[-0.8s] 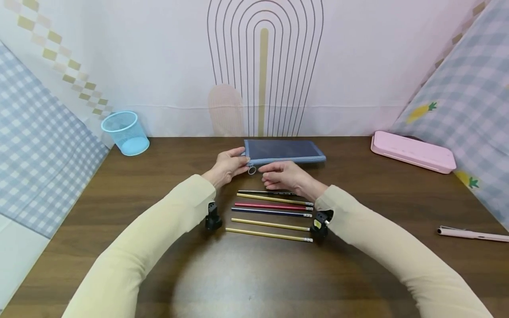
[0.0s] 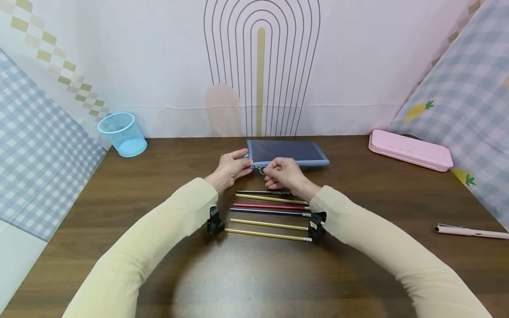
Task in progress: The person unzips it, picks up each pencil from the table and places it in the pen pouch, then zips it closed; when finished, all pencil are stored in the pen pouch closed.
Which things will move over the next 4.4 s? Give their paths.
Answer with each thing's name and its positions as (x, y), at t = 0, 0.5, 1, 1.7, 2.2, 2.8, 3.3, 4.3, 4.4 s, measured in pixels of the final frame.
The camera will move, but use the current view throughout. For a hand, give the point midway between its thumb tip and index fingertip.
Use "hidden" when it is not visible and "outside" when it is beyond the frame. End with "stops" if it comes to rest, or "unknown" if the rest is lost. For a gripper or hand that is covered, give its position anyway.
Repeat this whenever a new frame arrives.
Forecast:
blue mesh pen pouch: (286, 153) (280, 154) (273, 155) (268, 156) (268, 159) (271, 159) (275, 156) (279, 152) (280, 152)
left hand: (252, 155) (245, 157) (239, 159) (232, 160) (233, 161) (235, 160) (236, 160) (241, 158) (254, 163)
right hand: (266, 171) (288, 164) (307, 159) (320, 157) (320, 156) (311, 160) stops

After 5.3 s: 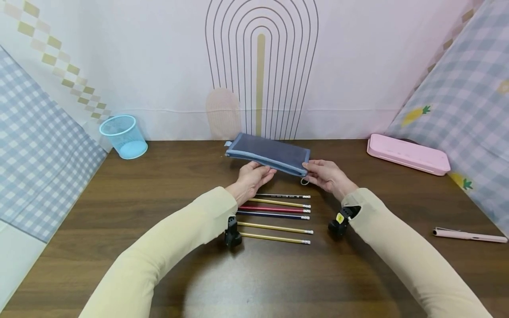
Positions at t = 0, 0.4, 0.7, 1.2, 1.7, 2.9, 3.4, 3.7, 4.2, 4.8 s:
blue mesh pen pouch: (268, 154) (269, 154) (271, 154) (274, 158) (277, 160) (287, 163) stops
black pencil: (273, 195) (273, 195) (273, 195) (273, 195) (273, 195) (273, 195) (270, 198) (267, 198) (259, 182) (273, 168)
left hand: (272, 165) (275, 165) (278, 165) (279, 166) (277, 172) (269, 194) (265, 198) (262, 198) (255, 188) (274, 167)
right hand: (306, 163) (297, 157) (286, 163) (288, 161) (295, 156) (302, 158) (306, 159) (307, 159) (307, 159) (302, 160)

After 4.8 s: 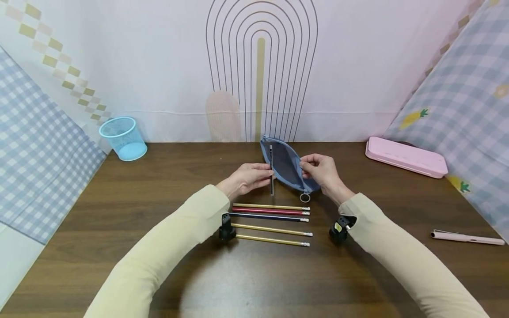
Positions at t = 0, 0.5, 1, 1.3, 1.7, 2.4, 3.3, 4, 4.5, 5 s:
black pencil: (272, 170) (280, 166) (283, 164) hidden hidden hidden hidden hidden hidden hidden
yellow pencil: (271, 207) (271, 207) (271, 207) (271, 207) (271, 207) (271, 207) (270, 207) (263, 182) (283, 169) (290, 167)
left hand: (273, 169) (282, 165) (285, 163) (288, 165) (277, 190) (267, 204) (266, 207) (263, 187) (286, 169) (291, 165)

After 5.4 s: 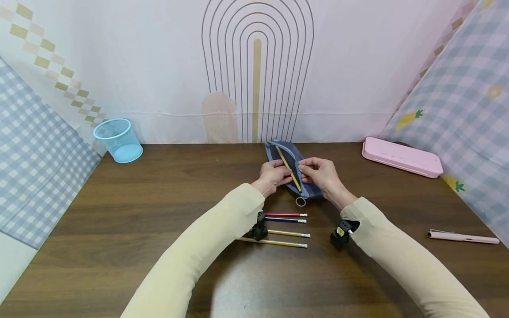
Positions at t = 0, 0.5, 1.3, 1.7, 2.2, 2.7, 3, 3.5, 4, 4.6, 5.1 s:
red pencil: (269, 214) (269, 214) (269, 214) (269, 214) (266, 214) (265, 213) (261, 204) (274, 175) (287, 171) hidden hidden
left hand: (290, 166) (291, 166) (268, 209) (266, 211) (266, 214) (262, 214) (258, 206) (278, 174) (290, 169) (293, 170) (277, 201)

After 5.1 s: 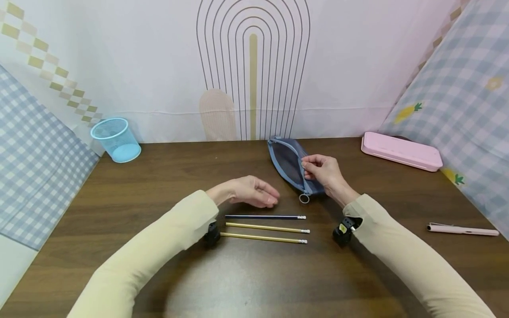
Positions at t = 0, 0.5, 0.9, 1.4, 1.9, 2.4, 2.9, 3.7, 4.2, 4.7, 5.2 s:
dark blue pencil: (266, 216) (266, 216) (266, 216) (267, 216) (266, 211) (264, 188) (277, 171) (290, 166) hidden hidden hidden
left hand: (277, 198) (264, 211) (263, 215) (262, 216) (262, 211) (264, 191) (280, 170) (290, 164) (294, 167) (275, 207) (268, 223)

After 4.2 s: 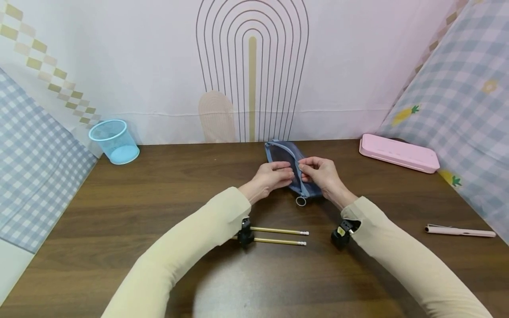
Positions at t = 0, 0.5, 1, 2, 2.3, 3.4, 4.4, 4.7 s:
yellow pencil: (267, 230) (267, 230) (267, 230) (268, 229) (268, 228) (268, 177) hidden hidden
left hand: (293, 168) (273, 209) (266, 225) (264, 227) (263, 227) (271, 177) (288, 167) (289, 171)

